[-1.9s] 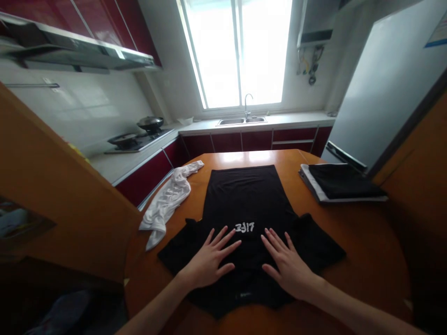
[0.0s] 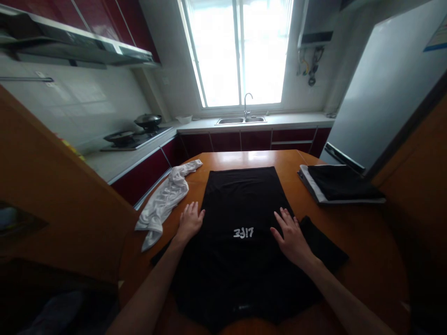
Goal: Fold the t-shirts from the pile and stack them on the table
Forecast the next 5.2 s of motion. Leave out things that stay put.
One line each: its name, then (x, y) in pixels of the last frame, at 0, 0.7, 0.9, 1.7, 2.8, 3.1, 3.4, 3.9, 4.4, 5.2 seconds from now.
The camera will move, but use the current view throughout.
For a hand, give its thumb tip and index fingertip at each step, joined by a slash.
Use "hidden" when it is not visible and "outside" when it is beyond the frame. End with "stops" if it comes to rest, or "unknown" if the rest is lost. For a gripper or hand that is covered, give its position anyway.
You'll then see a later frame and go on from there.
black t-shirt with LIFE lettering and yellow print: (244, 231) (244, 231) (244, 231) (244, 231) (244, 231) (244, 231) (244, 231) (244, 231) (244, 231) (245, 248)
left hand: (203, 210)/(200, 203) (203, 210)/(205, 204) (205, 208)/(205, 201) (226, 194)/(221, 186) (226, 265)/(231, 243) (168, 267)/(163, 253) (166, 273)/(155, 259) (164, 272)/(153, 261) (165, 273)/(161, 257) (161, 272)/(162, 255)
right hand: (272, 227)/(274, 212) (278, 222)/(274, 214) (276, 224)/(271, 217) (274, 224)/(271, 217) (269, 245)/(257, 231) (260, 260)/(247, 247) (258, 263)/(247, 251) (257, 262)/(250, 250) (212, 233)/(207, 231) (188, 228)/(180, 229)

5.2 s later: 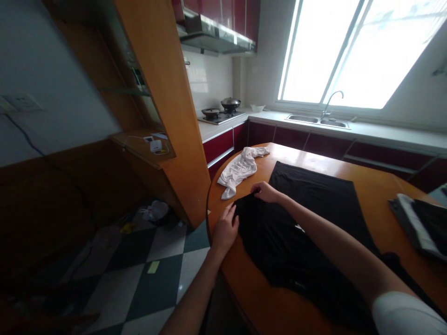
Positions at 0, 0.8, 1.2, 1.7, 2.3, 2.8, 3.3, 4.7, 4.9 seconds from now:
black t-shirt with LIFE lettering and yellow print: (302, 236) (309, 230) (309, 232) (311, 234) (309, 233) (311, 230) stops
left hand: (237, 215)/(238, 204) (277, 242)/(292, 237) (251, 242)/(255, 228) (245, 245)/(250, 238) (246, 251)/(259, 241) (250, 247)/(251, 239) (244, 249)/(248, 248) (255, 207)/(267, 201) (258, 198)/(268, 193)
right hand: (256, 195)/(250, 193) (280, 202)/(274, 206) (274, 202)/(271, 200) (274, 203)/(274, 203) (276, 202)/(273, 195) (291, 236)/(286, 233) (297, 229)/(288, 230) (284, 207)/(278, 194) (287, 208)/(280, 195)

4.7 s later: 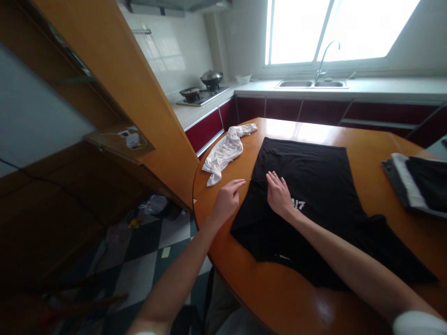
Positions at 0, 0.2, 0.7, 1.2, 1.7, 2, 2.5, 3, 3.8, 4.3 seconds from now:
left hand: (237, 191)/(249, 184) (242, 181)/(252, 175) (267, 209)/(267, 205) (268, 216)/(269, 218) (272, 220)/(274, 222) (272, 218)/(274, 220) (246, 177)/(247, 177) (252, 174)/(252, 168) (266, 183)/(268, 171) unknown
right hand: (269, 186)/(263, 174) (272, 186)/(265, 174) (273, 183)/(267, 179) (271, 181)/(266, 180) (267, 184)/(265, 183) (269, 186)/(266, 187) (268, 186)/(264, 182) (268, 185)/(265, 182) (277, 189)/(276, 189) (282, 211)/(274, 211)

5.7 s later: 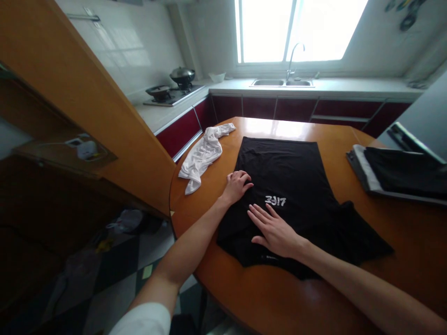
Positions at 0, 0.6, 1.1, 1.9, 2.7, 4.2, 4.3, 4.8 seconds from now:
left hand: (252, 183)/(251, 181) (231, 174)/(237, 171) (248, 216)/(252, 199) (253, 193)/(261, 183) (246, 185)/(246, 175) (256, 201)/(255, 182) (257, 200)/(257, 182) (263, 193)/(266, 187)
right hand: (251, 239)/(247, 212) (255, 225)/(250, 212) (257, 221)/(253, 210) (254, 227)/(252, 219) (255, 226)/(251, 220) (372, 234)/(378, 235) (366, 235)/(373, 234) (355, 217)/(360, 220)

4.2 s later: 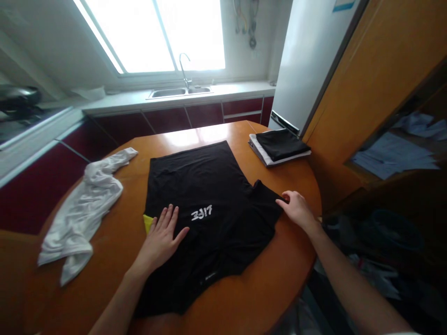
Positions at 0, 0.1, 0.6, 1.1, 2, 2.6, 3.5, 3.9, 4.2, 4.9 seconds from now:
left hand: (185, 228)/(178, 208) (185, 227)/(179, 208) (180, 221)/(183, 211) (196, 234)/(202, 226) (219, 230)/(221, 232) (169, 209)/(174, 207) (223, 243)/(231, 228) (223, 242)/(231, 228) (222, 243)/(231, 228) (206, 228)/(213, 215)
right hand: (279, 200)/(282, 197) (277, 202)/(280, 198) (261, 196)/(263, 197) (238, 205)/(233, 205) (249, 180)/(241, 181) (230, 194)/(230, 193) (247, 222)/(237, 206) (236, 204)/(237, 185) (239, 190)/(240, 176) (243, 187)/(246, 174)

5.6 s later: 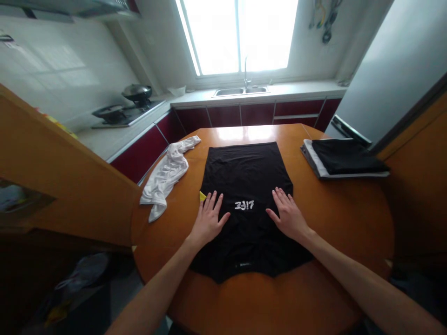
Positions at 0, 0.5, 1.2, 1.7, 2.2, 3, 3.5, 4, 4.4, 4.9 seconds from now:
black t-shirt with LIFE lettering and yellow print: (244, 205) (244, 205) (244, 205) (245, 206) (244, 207) (245, 209) (249, 232) (248, 212) (247, 202) (247, 198)
left hand: (229, 214)/(223, 196) (230, 214)/(219, 196) (214, 256)/(218, 234) (188, 269)/(206, 263) (190, 268)/(202, 262) (186, 276)/(198, 273) (177, 311)/(188, 313) (190, 234)/(196, 231) (205, 204)/(206, 202) (208, 194)/(208, 193)
right hand: (268, 210)/(271, 191) (267, 213)/(268, 195) (290, 251)/(279, 233) (307, 263)/(296, 261) (309, 261)/(299, 259) (317, 266)/(307, 268) (340, 297)/(333, 306) (308, 224)/(304, 219) (287, 195)/(284, 194) (286, 186)/(283, 185)

